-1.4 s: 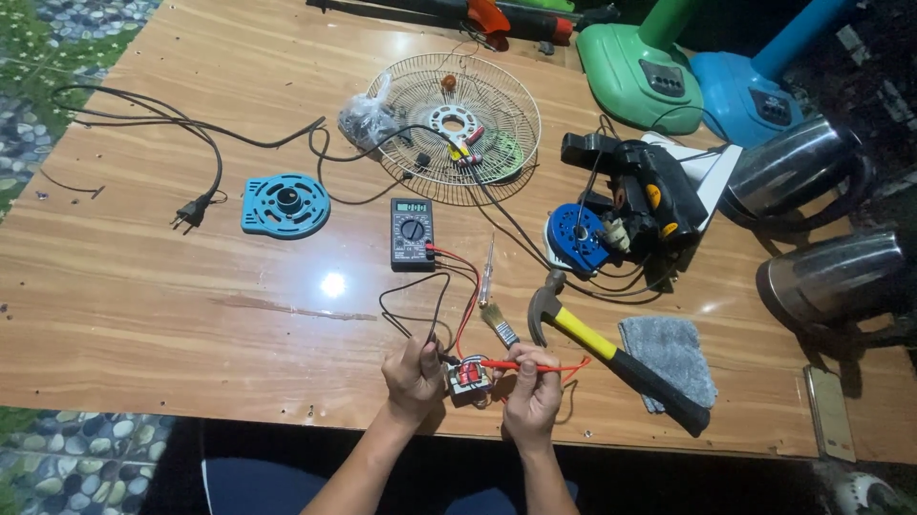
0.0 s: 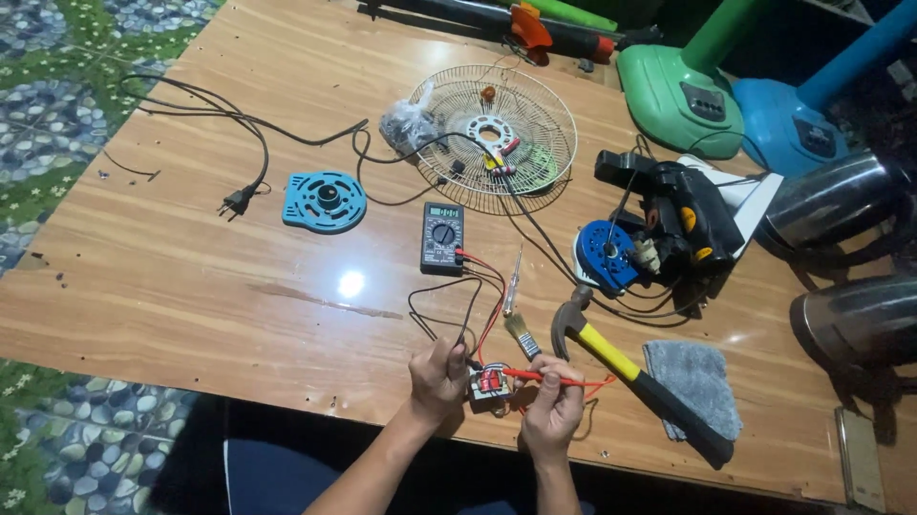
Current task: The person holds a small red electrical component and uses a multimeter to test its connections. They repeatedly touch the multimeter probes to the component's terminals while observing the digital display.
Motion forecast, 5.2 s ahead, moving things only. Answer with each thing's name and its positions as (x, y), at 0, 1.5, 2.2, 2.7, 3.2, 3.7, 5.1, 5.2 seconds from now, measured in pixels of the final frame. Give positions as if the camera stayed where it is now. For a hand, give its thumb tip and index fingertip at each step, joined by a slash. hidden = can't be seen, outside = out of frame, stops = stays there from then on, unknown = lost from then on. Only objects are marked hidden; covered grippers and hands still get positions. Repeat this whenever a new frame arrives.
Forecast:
left hand: (459, 353)/(460, 358) (457, 352)/(460, 357) (456, 351)/(454, 360) (459, 361)/(460, 363) (454, 364)/(457, 373) (461, 370)/(464, 374) (452, 369)/(453, 379) (453, 368)/(452, 379)

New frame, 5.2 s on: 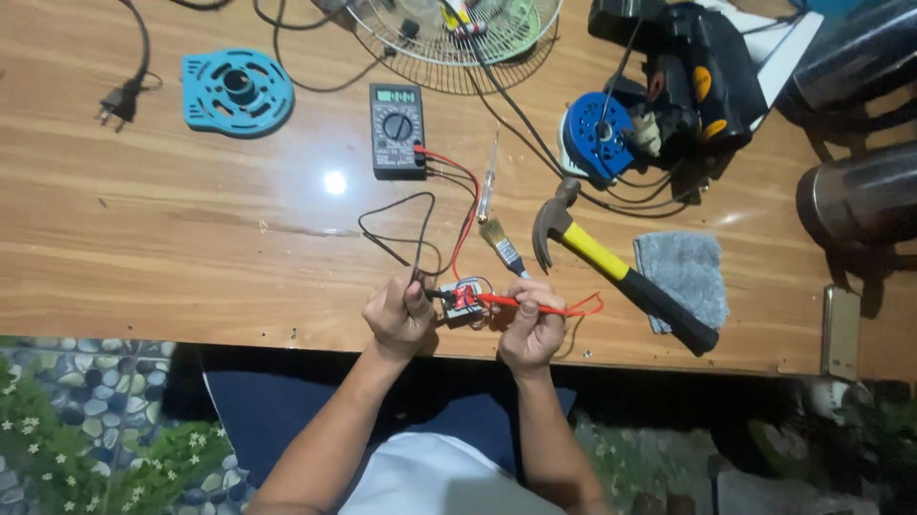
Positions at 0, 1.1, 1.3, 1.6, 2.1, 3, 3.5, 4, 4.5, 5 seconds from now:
left hand: (415, 289)/(418, 297) (420, 290)/(424, 294) (430, 293)/(430, 293) (442, 297)/(439, 291) (449, 302)/(446, 293) (440, 297)/(436, 294) (442, 296)/(441, 294) (443, 292)/(440, 293) (436, 292)/(437, 293) (431, 294)/(431, 296)

